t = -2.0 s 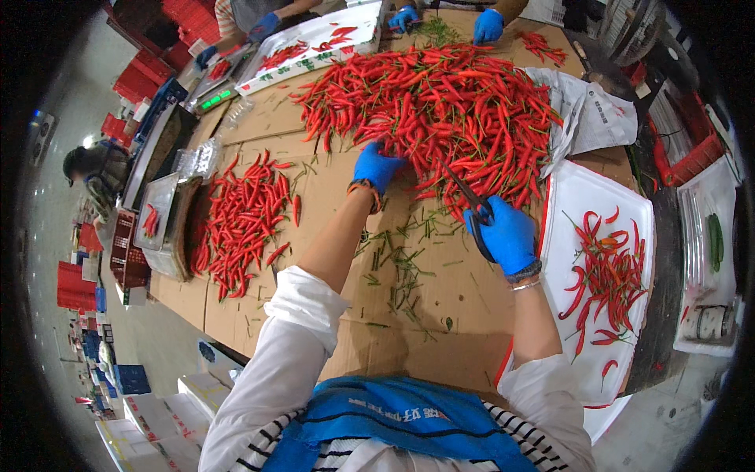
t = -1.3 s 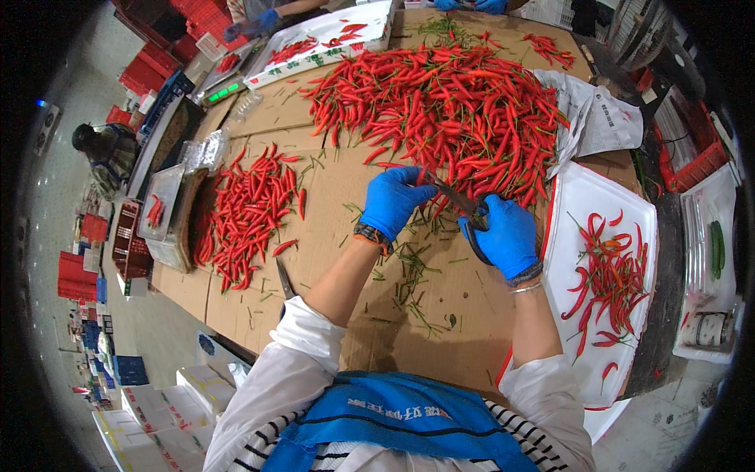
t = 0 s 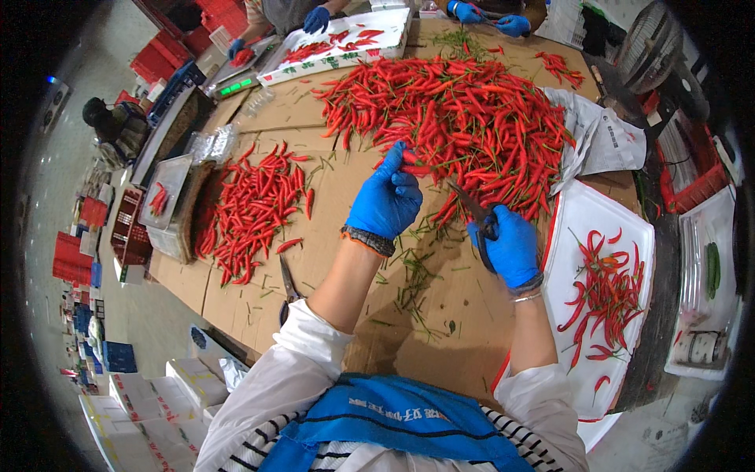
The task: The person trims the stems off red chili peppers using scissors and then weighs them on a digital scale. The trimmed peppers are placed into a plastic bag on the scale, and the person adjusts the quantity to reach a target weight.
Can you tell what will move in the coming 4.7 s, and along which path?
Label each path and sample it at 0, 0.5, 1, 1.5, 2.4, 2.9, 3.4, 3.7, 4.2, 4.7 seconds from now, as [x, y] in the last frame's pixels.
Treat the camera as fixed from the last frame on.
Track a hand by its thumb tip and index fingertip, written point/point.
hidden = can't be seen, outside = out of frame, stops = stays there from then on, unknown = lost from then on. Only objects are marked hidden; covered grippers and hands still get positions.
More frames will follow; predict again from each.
black scissors: [478, 214] [495, 215] [476, 232] [434, 239] [362, 258] stops
digital scale with steel pan: [172, 206] [172, 206] [172, 206] [172, 206] [178, 209] [188, 220] [201, 215] [201, 216] [186, 221] [187, 220]
clear plastic tray of red chilies: [159, 198] [159, 198] [159, 198] [159, 198] [165, 200] [180, 210] [193, 207] stops
small bunch of red chilies: [410, 163] [392, 173] hidden hidden hidden hidden hidden hidden hidden hidden
left hand: [393, 151]/[402, 147] [366, 163]/[372, 162] [215, 272]/[221, 262] [187, 321]/[189, 315] [154, 228]/[162, 224] [167, 263]/[173, 255] [165, 252]/[176, 249] [165, 252]/[176, 247] [160, 254]/[170, 247] [157, 266]/[168, 259]
right hand: [469, 227]/[490, 223] [486, 218]/[500, 223] [482, 237]/[498, 229] [467, 242]/[476, 242] [195, 226]/[204, 212] [216, 216]/[224, 206] [239, 246]/[237, 236] [250, 199]/[248, 191] [186, 180]/[184, 169] [195, 174]/[198, 167]

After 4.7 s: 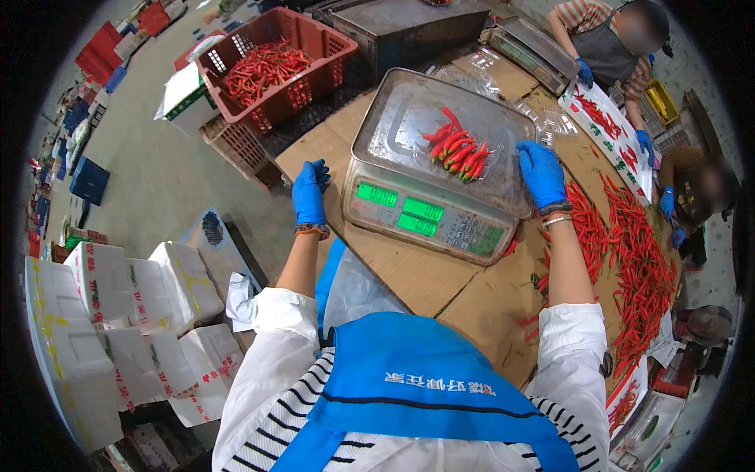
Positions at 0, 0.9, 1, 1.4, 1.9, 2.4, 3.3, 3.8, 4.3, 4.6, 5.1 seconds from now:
clear plastic tray of red chilies: [457, 151] [447, 149] [450, 150] [457, 156] [464, 168] [467, 168] [483, 169] [483, 173] [462, 163] [447, 152] [447, 152]
left hand: [304, 162]/[321, 161] [433, 165]/[427, 127] [430, 157]/[426, 123] [428, 146]/[444, 124] [445, 141]/[456, 132] [445, 140]/[465, 132] [495, 189]/[501, 138] [502, 190]/[510, 159] [476, 184]/[491, 156] [465, 172]/[474, 143] [464, 171]/[474, 142]
right hand: [521, 148]/[520, 140] [493, 162]/[494, 164] [495, 151]/[500, 149] [488, 142]/[494, 135] [509, 183]/[510, 169] [505, 188]/[505, 180] [498, 181]/[505, 148] [536, 223]/[541, 218] [507, 233]/[511, 221] [511, 243]/[523, 233] [541, 258]/[562, 245]

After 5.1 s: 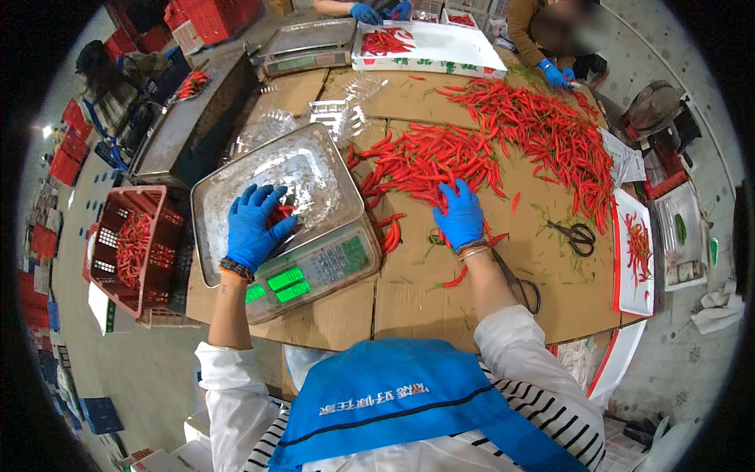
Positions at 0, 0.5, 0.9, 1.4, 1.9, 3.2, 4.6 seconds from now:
clear plastic tray of red chilies: [274, 215] [274, 215] [260, 215] [253, 222] stops
handful of red chilies: [454, 189] [467, 161] [288, 171] [287, 180] stops
left hand: [293, 220]/[283, 190] [294, 221]/[284, 192] [275, 211]/[263, 185] [156, 302]/[156, 289] [181, 303]/[188, 310] [193, 294]/[196, 313] [192, 295]/[191, 317]
right hand: [436, 212]/[445, 185] [457, 166]/[455, 150] [304, 191]/[295, 165] [417, 110]/[406, 85] [394, 220]/[403, 197] [423, 255]/[421, 250] [314, 175]/[310, 163]

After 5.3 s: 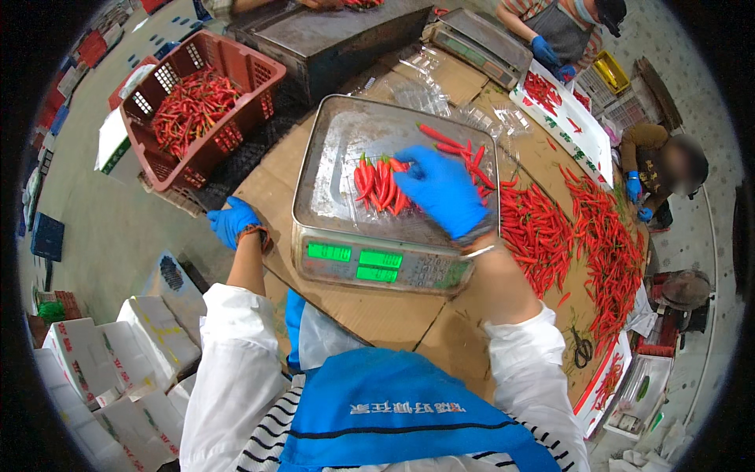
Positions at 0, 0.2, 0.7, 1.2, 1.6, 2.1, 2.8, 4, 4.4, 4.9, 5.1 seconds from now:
long red chili pepper: [440, 136] [440, 136] [421, 135] [449, 144] [421, 176] [426, 180] [426, 180] hidden hidden hidden hidden
red chili pepper: hidden hidden hidden hidden hidden hidden [451, 157] [395, 179] hidden hidden hidden
red chili pepper: hidden hidden hidden hidden hidden hidden hidden hidden [456, 173] [359, 187] [353, 184]
right hand: [399, 174]/[400, 161] [395, 156]/[403, 149] [420, 146]/[427, 142] [448, 145]/[456, 139] [421, 172]/[428, 158] [443, 149]/[451, 151] [440, 165]/[456, 166] [419, 176]/[401, 169] [458, 173]/[464, 166] [374, 189]/[359, 185] [417, 152]/[408, 143]

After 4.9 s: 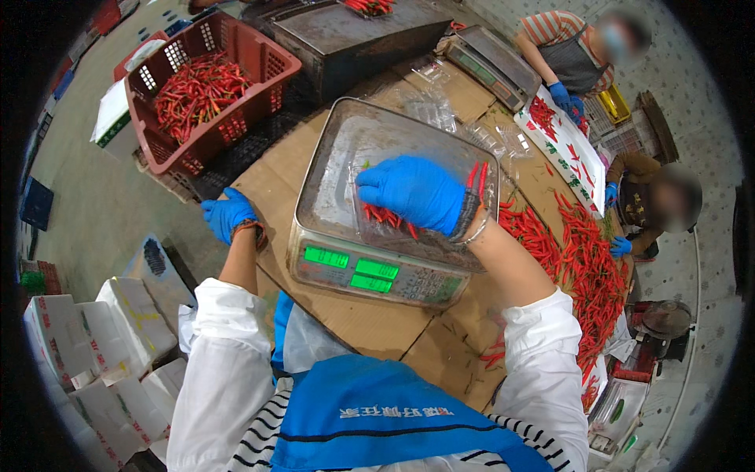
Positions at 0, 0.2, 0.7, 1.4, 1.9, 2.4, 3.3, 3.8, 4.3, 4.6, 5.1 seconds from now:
handful of red chilies: [478, 212] [478, 212] [478, 212] [478, 212] [478, 212] [478, 212] [480, 228] [476, 231] hidden hidden hidden
red chili pepper: [472, 175] [465, 168] [449, 154] hidden hidden hidden hidden hidden hidden hidden hidden
red chili pepper: [483, 179] [483, 181] [483, 185] [483, 189] [425, 178] [425, 181] [425, 181] hidden hidden hidden hidden
curved red chili pepper: [476, 242] [476, 242] [476, 242] [476, 242] [476, 242] [476, 242] [479, 233] [481, 248] [461, 245] [461, 245] [449, 216]
right hand: [378, 198]/[362, 193] [425, 167]/[418, 156] [457, 172]/[461, 165] [486, 168]/[498, 167] [425, 183]/[437, 190] [470, 205]/[474, 199] [484, 215]/[479, 208] [481, 226]/[477, 217] [430, 195]/[431, 170] [450, 187]/[460, 183] [441, 204]/[450, 186]

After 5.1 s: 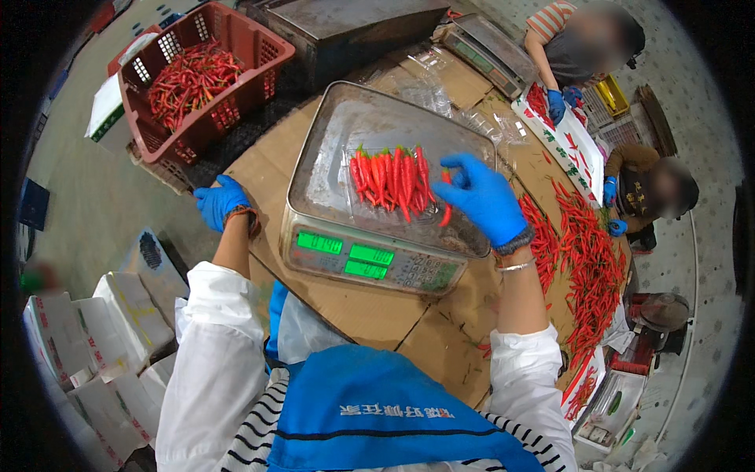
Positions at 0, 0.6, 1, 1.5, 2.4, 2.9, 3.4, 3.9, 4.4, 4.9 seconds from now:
clear plastic tray of red chilies: [390, 179] [390, 179] [389, 177] [390, 178] [386, 182] [396, 181] [391, 180] [381, 177] [377, 101] [358, 14]
curved red chili pepper: [448, 201] [419, 172] [419, 172] [419, 172] hidden hidden hidden hidden hidden hidden
left hand: [220, 176]/[199, 194] [221, 176]/[199, 195] [222, 176]/[202, 196] [221, 175]/[197, 182] [372, 214]/[352, 144] [395, 164]/[357, 133] [374, 140]/[345, 123] [328, 138]/[319, 143] [275, 92]/[281, 89] [244, 190]/[240, 184]
right hand: [439, 189]/[449, 172] [456, 160]/[459, 140] [366, 181]/[379, 138] [442, 136]/[433, 129] [437, 169]/[431, 154] [418, 131]/[405, 114] [432, 122]/[410, 112] [423, 172]/[417, 173] [422, 106]/[414, 109] [373, 22]/[370, 30]

